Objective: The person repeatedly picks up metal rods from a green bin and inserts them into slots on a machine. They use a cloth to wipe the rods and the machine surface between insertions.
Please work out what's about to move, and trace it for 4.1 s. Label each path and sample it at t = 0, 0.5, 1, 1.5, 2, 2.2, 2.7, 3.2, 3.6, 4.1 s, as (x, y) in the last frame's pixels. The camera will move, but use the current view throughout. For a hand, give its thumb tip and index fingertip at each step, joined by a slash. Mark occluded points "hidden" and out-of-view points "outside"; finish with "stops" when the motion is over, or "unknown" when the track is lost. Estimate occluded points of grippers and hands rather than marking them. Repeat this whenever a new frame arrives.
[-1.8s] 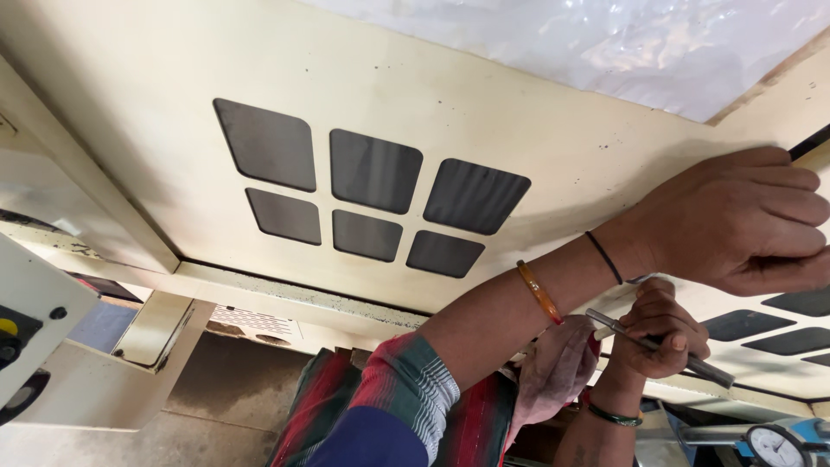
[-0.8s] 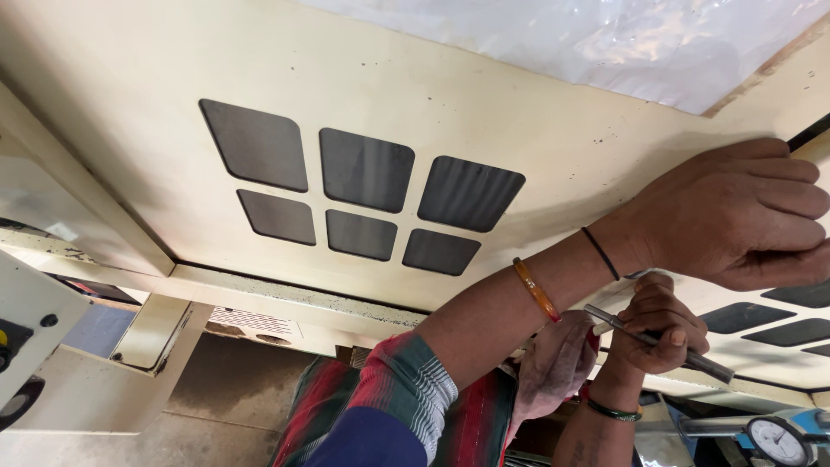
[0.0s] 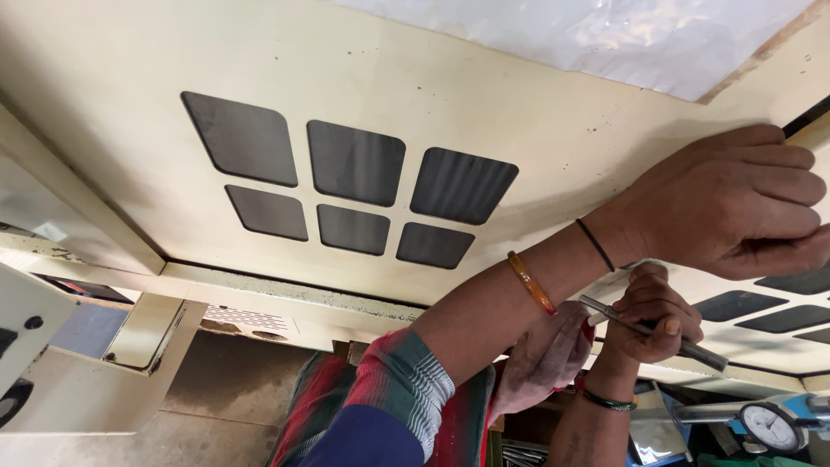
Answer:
left hand: outside/(784, 244) outside/(759, 238) outside/(784, 244) outside/(773, 242) outside/(780, 244) outside/(782, 244) outside/(779, 243) outside/(790, 245) stops

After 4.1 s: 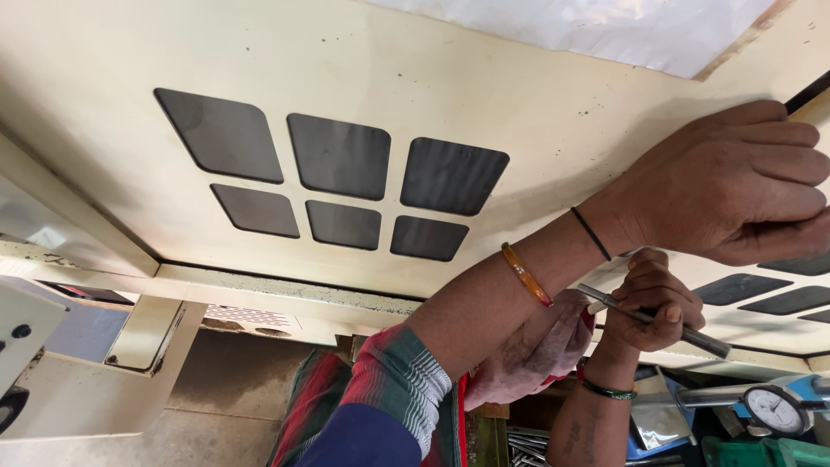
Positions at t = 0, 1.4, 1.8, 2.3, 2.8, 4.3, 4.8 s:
left hand: outside/(787, 225) outside/(769, 220) outside/(778, 219) outside/(772, 222) outside/(767, 213) outside/(756, 213) outside/(763, 216)

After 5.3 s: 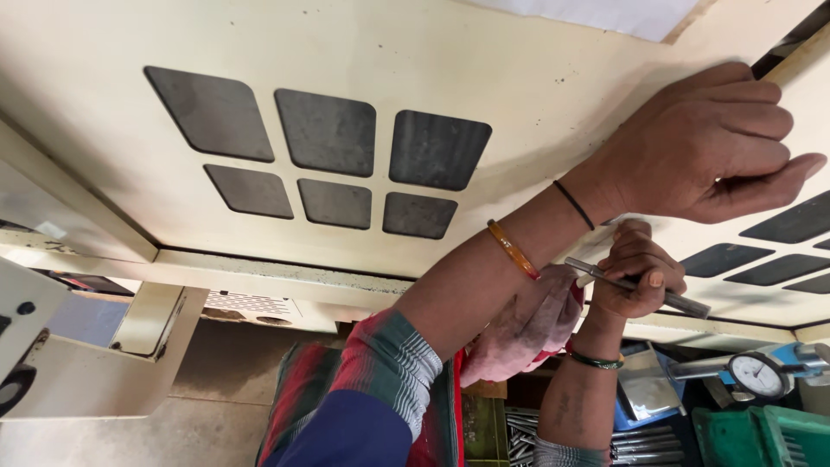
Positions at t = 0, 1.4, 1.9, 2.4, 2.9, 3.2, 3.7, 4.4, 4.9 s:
steel rod: (637, 287) (633, 287) (625, 290) (597, 289) (588, 281) stops
left hand: outside/(738, 180) (814, 184)/(745, 184) (805, 175)/(733, 184) (645, 227)/(638, 187) (656, 237)/(653, 220) (644, 240)/(642, 238) (638, 248)/(638, 240) stops
right hand: (659, 276)/(613, 275) (653, 275)/(609, 277) (644, 273)/(604, 266) (605, 262)/(612, 242) (599, 258)/(592, 243) (604, 265)/(596, 248) stops

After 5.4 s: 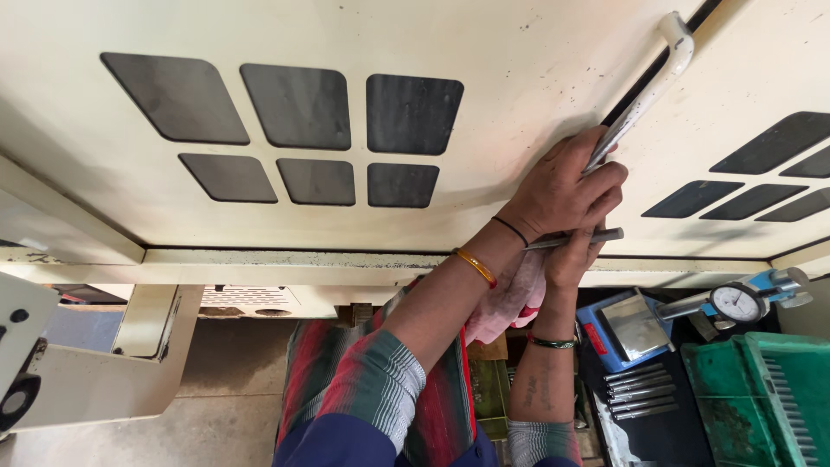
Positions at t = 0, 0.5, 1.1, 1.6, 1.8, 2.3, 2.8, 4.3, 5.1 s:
left hand: (616, 186)/(616, 174) (615, 187)/(614, 176) (614, 193)/(612, 181) (617, 193)/(615, 181) (616, 191)/(615, 178) (616, 191)/(613, 180) (616, 194)/(613, 181) (620, 196)/(619, 184) (640, 162)/(613, 122)

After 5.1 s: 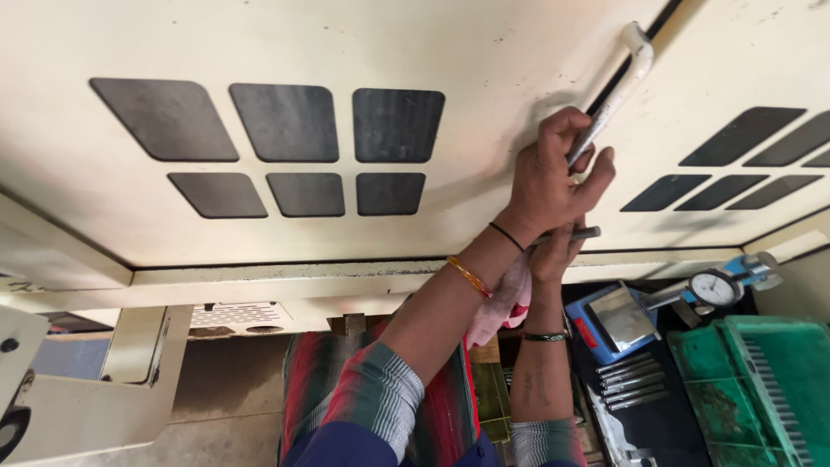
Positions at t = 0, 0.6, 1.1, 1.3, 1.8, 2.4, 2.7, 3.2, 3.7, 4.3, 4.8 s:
left hand: (610, 156)/(581, 120) (605, 173)/(590, 123) (601, 176)/(589, 126) (599, 176)/(590, 127) (597, 177)/(589, 131) stops

